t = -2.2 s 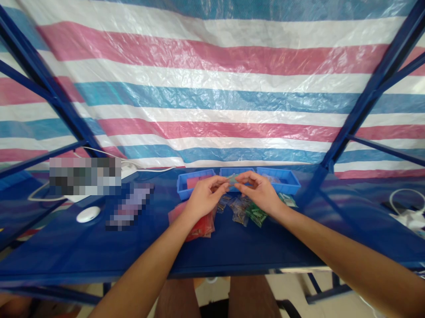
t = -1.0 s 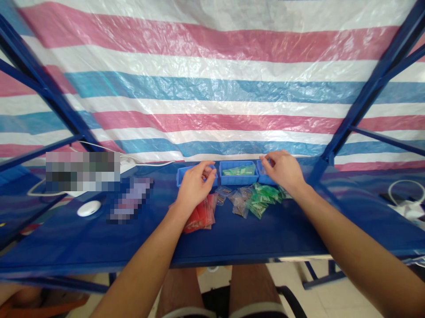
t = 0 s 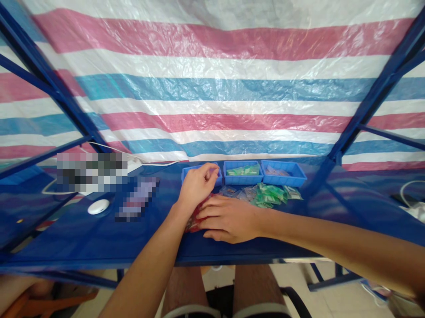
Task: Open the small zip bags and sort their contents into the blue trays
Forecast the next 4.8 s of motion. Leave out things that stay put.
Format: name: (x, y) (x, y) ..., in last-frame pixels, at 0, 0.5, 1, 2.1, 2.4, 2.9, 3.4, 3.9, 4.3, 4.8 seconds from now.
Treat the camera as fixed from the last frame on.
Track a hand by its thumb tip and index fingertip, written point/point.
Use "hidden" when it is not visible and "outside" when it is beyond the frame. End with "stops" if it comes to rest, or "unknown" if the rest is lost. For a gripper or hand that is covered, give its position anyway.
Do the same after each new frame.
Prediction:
red zip bag: (193, 222) (199, 216) (208, 216) (231, 179) (231, 186) (237, 183) (241, 177) (232, 179) (235, 179) (241, 171)
left hand: (218, 171)/(219, 170) (216, 168)/(218, 168) (219, 169)/(220, 172) (225, 173)/(224, 163) (234, 180)/(232, 167) (231, 180)/(230, 169) (240, 189)/(239, 176) (231, 175)/(233, 174) (232, 175)/(235, 173) (242, 189)/(241, 175)
right hand: (208, 239)/(196, 234) (213, 216)/(211, 220) (212, 213)/(219, 200) (244, 185)/(241, 170) (241, 187)/(239, 184) (242, 184)/(242, 183) (241, 180)/(241, 178) (244, 175)/(244, 163) (242, 181)/(240, 175) (245, 178)/(246, 175)

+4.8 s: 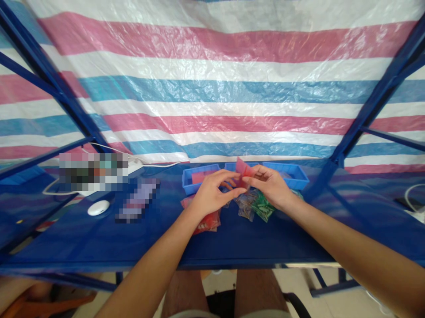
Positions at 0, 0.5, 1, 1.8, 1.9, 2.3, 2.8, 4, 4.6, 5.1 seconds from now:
red zip bag: (243, 173) (234, 174) (249, 169) (239, 182) (238, 181) (217, 159) (207, 176) stops
left hand: (244, 191)/(242, 177) (235, 178)/(235, 175) (237, 181)/(236, 173) (238, 184)/(236, 171) (239, 187)/(236, 173) (214, 166)/(211, 163) (198, 174)/(206, 172) (200, 176)/(209, 176) (200, 177)/(210, 177) (202, 168)/(208, 175)
right hand: (246, 180)/(247, 177) (248, 173)/(250, 165) (251, 171)/(254, 171) (245, 181)/(244, 173) (246, 179)/(247, 174) (252, 171)/(252, 171) (250, 173)/(250, 174) (248, 175)/(248, 176) (249, 175)/(248, 177) (243, 186)/(242, 184)

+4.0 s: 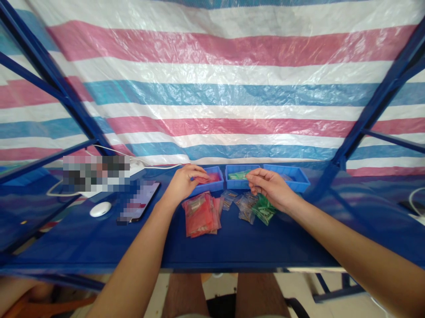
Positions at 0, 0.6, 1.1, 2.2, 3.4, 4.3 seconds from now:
red zip bag: (210, 178) (202, 180) stops
small clear zip bag: (231, 196) (231, 196) (231, 196) (237, 188) (239, 191) (237, 186)
left hand: (201, 178)/(210, 178) (201, 179)/(210, 179) (203, 170)/(209, 177) (235, 191)/(239, 179) (235, 198)/(245, 181) (235, 188)/(238, 174)
right hand: (249, 177)/(249, 179) (249, 178)/(249, 180) (244, 188)/(243, 186) (241, 192)/(245, 186) (240, 198)/(243, 190) (242, 189)/(243, 183)

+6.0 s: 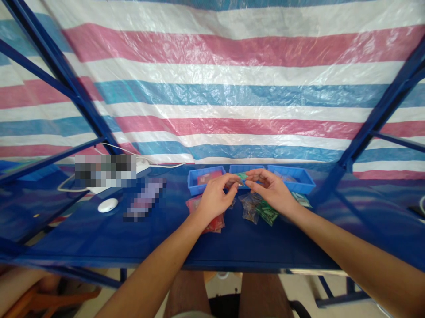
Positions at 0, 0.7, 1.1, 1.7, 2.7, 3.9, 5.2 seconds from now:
red zip bag: (214, 223) (214, 223) (214, 223) (214, 223) (214, 223) (207, 207) (240, 190)
left hand: (239, 185)/(243, 181) (244, 188)/(246, 184) (241, 186)/(244, 179) (242, 186)/(243, 177) (236, 184)/(238, 178) (211, 187)/(216, 184) (235, 177)/(235, 171)
right hand: (248, 184)/(246, 177) (248, 183)/(245, 184) (247, 187)/(247, 180) (246, 187)/(245, 183) (273, 169)/(275, 172) (257, 178)/(255, 174) (259, 184)/(243, 179)

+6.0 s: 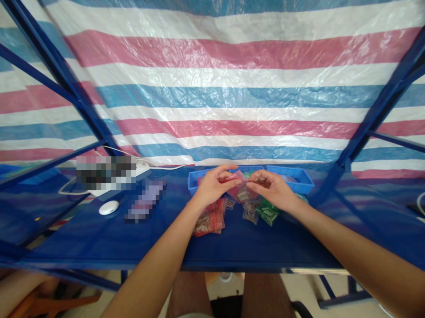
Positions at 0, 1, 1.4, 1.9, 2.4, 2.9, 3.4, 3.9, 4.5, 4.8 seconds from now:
red zip bag: (240, 186) (244, 182) (245, 183) (250, 179) (245, 178) (252, 175) (243, 176) (255, 169) (242, 174) (247, 177)
left hand: (241, 183)/(239, 169) (240, 183)/(236, 169) (239, 183)/(236, 174) (248, 188)/(249, 182) (241, 180)/(244, 181) (242, 180)/(240, 174) (241, 177)/(242, 177) (237, 174)/(233, 164) (241, 178)/(244, 174) (244, 183)/(242, 171)
right hand: (249, 186)/(249, 184) (252, 181)/(252, 180) (252, 182)/(253, 183) (251, 182)/(249, 181) (254, 178)/(255, 165) (256, 177)/(259, 174) (256, 175)/(254, 172) (256, 175)/(260, 175) (255, 178)/(256, 169) (251, 182)/(248, 171)

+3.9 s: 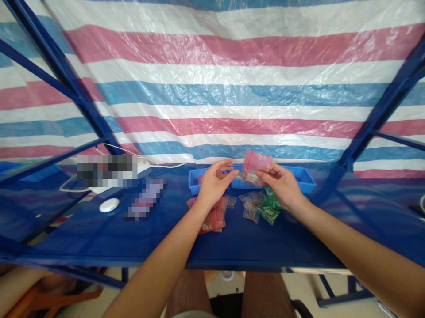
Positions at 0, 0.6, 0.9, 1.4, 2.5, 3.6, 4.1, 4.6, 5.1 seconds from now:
red zip bag: (256, 168) (244, 172) (249, 175) (215, 155) (244, 185) (221, 168) (209, 169) (215, 174) (214, 175)
left hand: (239, 172)/(234, 162) (242, 176)/(245, 172) (245, 182)/(243, 169) (210, 159)/(206, 157) (243, 180)/(241, 170) (224, 166)/(223, 164) (208, 169)/(208, 165) (210, 172)/(212, 169) (210, 175)/(212, 171)
right hand: (257, 173)/(261, 173) (256, 176)/(258, 167) (253, 180)/(249, 170) (257, 174)/(254, 172) (246, 192)/(246, 186) (255, 180)/(252, 167) (254, 179)/(255, 167) (254, 180)/(253, 170) (253, 180)/(252, 171)

